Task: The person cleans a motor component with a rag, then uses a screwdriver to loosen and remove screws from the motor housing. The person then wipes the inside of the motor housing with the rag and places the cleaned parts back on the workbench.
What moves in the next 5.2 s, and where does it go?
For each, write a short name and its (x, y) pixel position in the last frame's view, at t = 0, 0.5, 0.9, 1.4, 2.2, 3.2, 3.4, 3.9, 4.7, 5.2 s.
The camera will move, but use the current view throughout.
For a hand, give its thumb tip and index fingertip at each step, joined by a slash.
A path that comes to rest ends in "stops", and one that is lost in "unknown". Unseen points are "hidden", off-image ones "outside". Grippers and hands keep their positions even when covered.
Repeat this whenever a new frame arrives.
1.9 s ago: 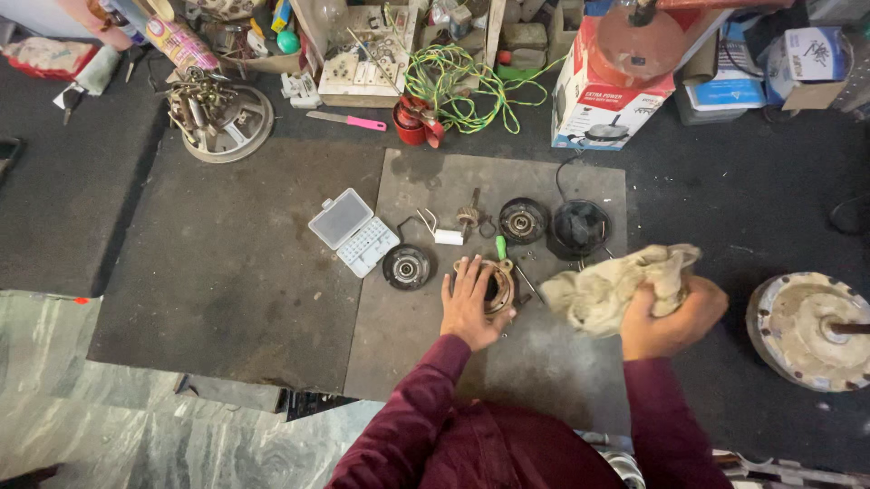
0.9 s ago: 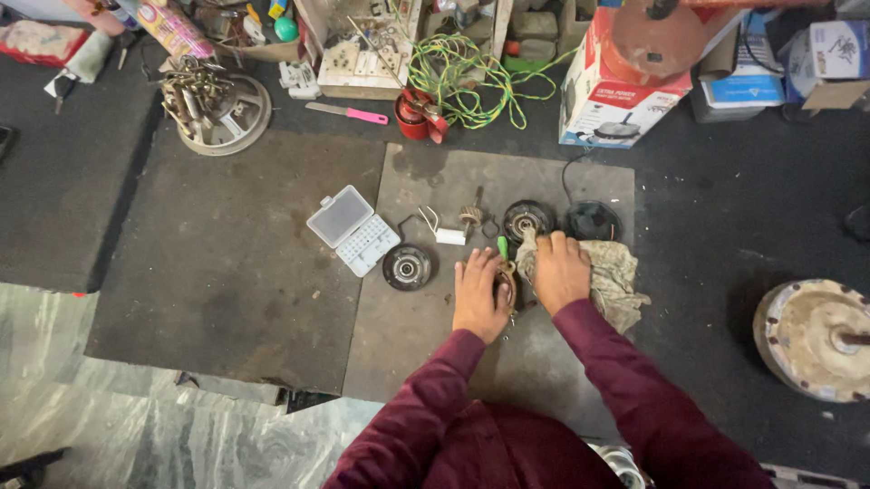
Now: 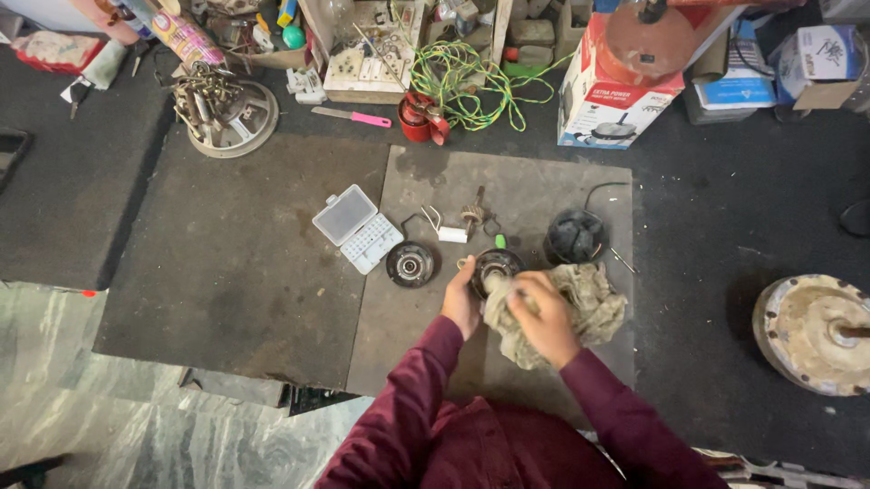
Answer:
left hand: (470, 254)/(496, 254) (466, 267)/(483, 262) (468, 269)/(482, 262) stops
right hand: (512, 295)/(514, 284) (491, 289)/(485, 276) (488, 295)/(490, 276) (487, 294)/(494, 277) (490, 295)/(489, 282) (496, 289)/(496, 280) (499, 293)/(493, 283) (500, 295)/(501, 295) (497, 294)/(501, 291) (495, 285)/(489, 279)

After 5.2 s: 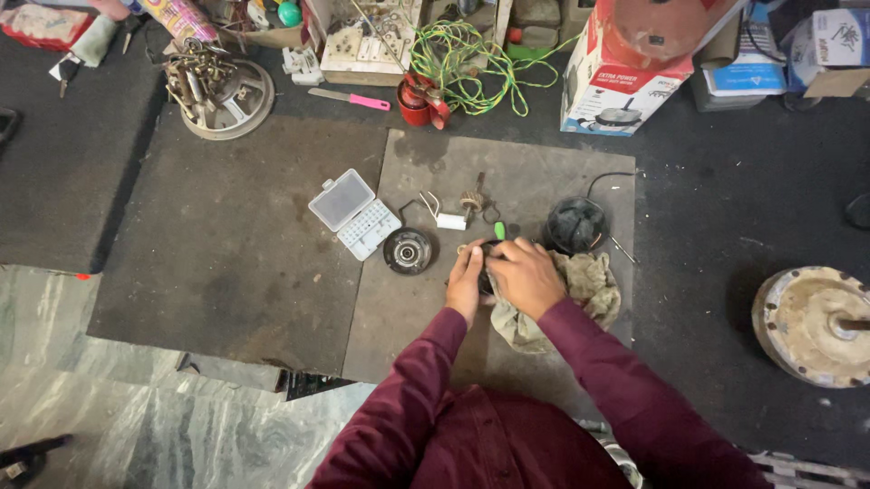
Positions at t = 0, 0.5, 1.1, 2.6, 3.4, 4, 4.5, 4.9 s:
left hand: (474, 252)/(485, 245) (477, 250)/(487, 241) (475, 250)/(488, 240) (479, 253)/(487, 241) (487, 254)/(492, 248) stops
right hand: (497, 271)/(490, 265) (507, 271)/(510, 265) (506, 266)/(504, 251) (498, 274)/(504, 259) (501, 278)/(503, 265) (504, 305)/(503, 299) (521, 284)/(523, 276) (516, 284)/(524, 271)

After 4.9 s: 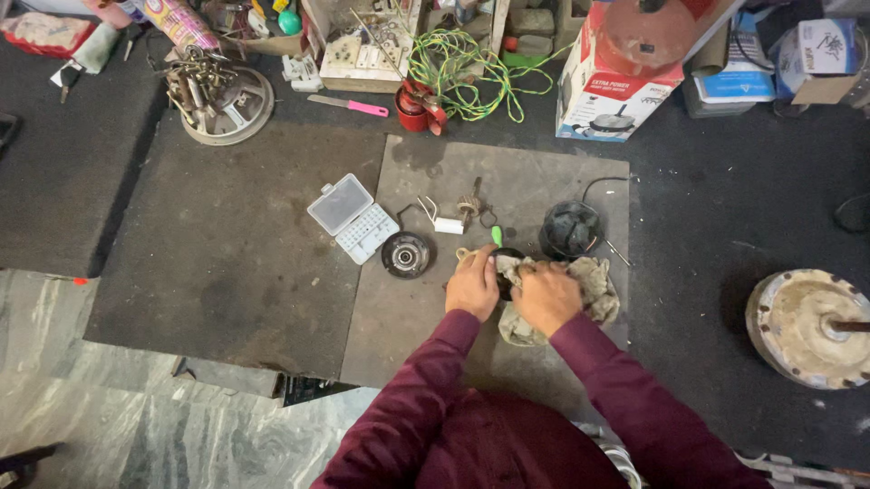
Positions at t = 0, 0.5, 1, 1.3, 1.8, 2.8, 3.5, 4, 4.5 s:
round black motor end cover: (504, 272) (505, 268) (484, 258) (478, 262) (483, 263) stops
left hand: (490, 260)/(492, 246) (508, 298)/(502, 280) (462, 245)/(470, 252) (460, 248)/(469, 246) (475, 256)/(464, 236) (502, 291)/(479, 232) (505, 293)/(480, 233) (504, 297)/(469, 237) (503, 297)/(467, 237)
right hand: (515, 287)/(524, 275) (543, 265)/(535, 263) (518, 277)/(516, 255) (496, 298)/(491, 272) (503, 279)/(509, 251) (500, 277)/(501, 260) (508, 275)/(510, 260) (522, 268)/(528, 259) (513, 275)/(520, 270)

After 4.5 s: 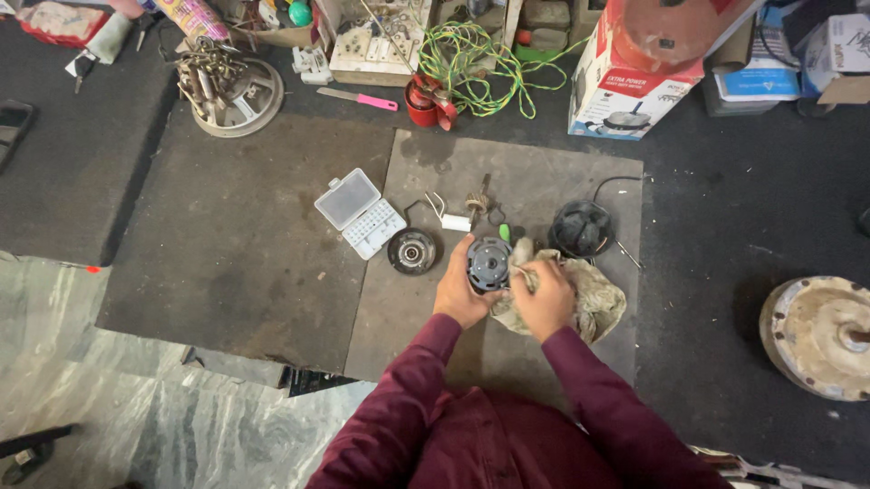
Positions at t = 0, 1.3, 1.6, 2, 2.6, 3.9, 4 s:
dirty beige rag: (571, 295) (570, 306) (614, 292) (626, 282) stops
round black motor end cover: (489, 264) (504, 265) (513, 272) (511, 281) (476, 249) (480, 272) (481, 273)
left hand: (505, 296)/(468, 235) (524, 294)/(481, 241) (533, 297)/(502, 246) (523, 310)/(508, 255) (455, 241)/(471, 240) (454, 258)/(460, 260) (455, 258)/(461, 260)
right hand: (515, 274)/(522, 268) (589, 276)/(589, 272) (639, 268)/(647, 258) (558, 282)/(554, 262) (502, 238)/(514, 234) (507, 235)/(529, 236) (505, 238)/(530, 236)

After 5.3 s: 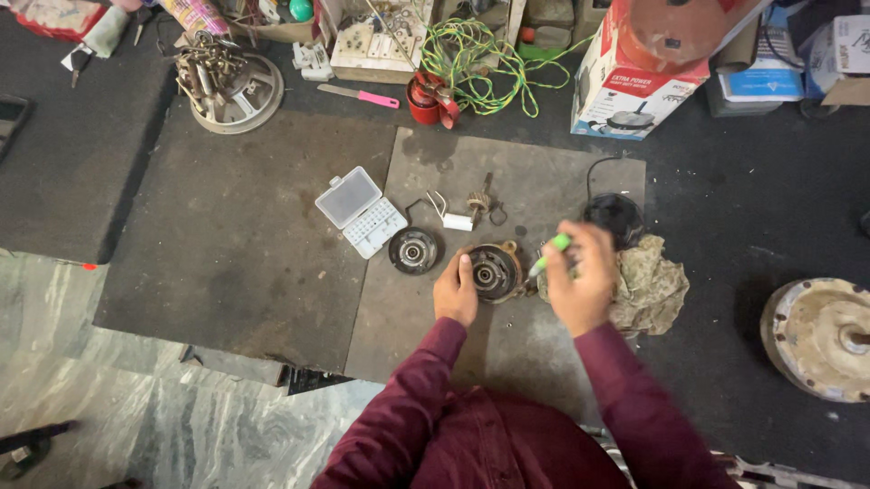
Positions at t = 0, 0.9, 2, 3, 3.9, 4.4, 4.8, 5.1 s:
green-handled screwdriver: (546, 258) (520, 265) (529, 279) (515, 279) (531, 241) (525, 246) (520, 248) (535, 244)
right hand: (551, 248)/(564, 227) (514, 266)/(529, 247) (511, 278)/(515, 270) (501, 280)/(507, 269) (507, 263)/(511, 255) (505, 266)/(507, 257) (502, 267)/(504, 259) (511, 266)/(513, 259)

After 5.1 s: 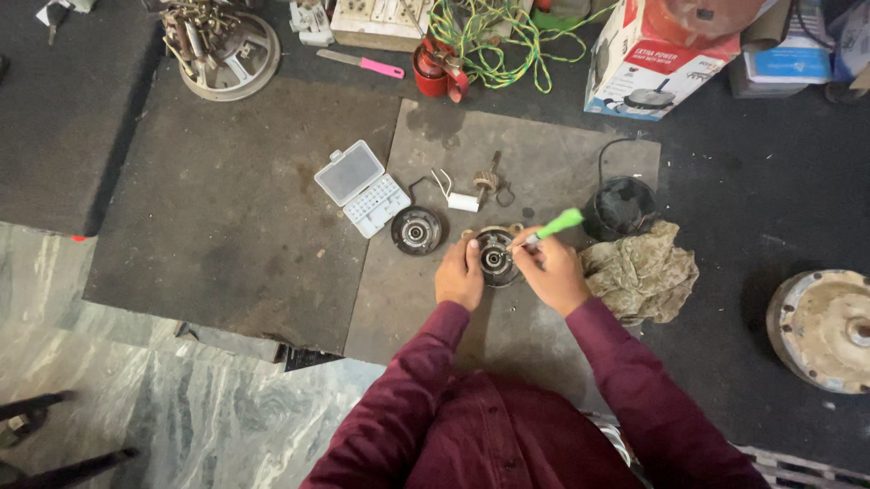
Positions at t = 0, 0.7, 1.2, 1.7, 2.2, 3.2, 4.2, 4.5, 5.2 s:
green-handled screwdriver: (546, 230) (593, 228) (573, 241) (564, 254) (566, 255) (563, 258) (572, 260) (568, 263) (557, 268)
left hand: (473, 242)/(474, 235) (474, 234)/(484, 242) (478, 223)/(487, 232) (483, 225)/(489, 226) (486, 225)/(490, 226) (486, 225)/(489, 226) (485, 224)/(488, 225) (489, 228)/(489, 224) (496, 232)/(491, 226)
right hand: (519, 251)/(520, 243) (554, 239)/(555, 234) (536, 247)/(539, 239) (529, 256)/(534, 249) (530, 256)/(536, 248) (527, 258)/(536, 252) (523, 259)/(537, 250) (521, 256)/(538, 250) (518, 259)/(531, 253)

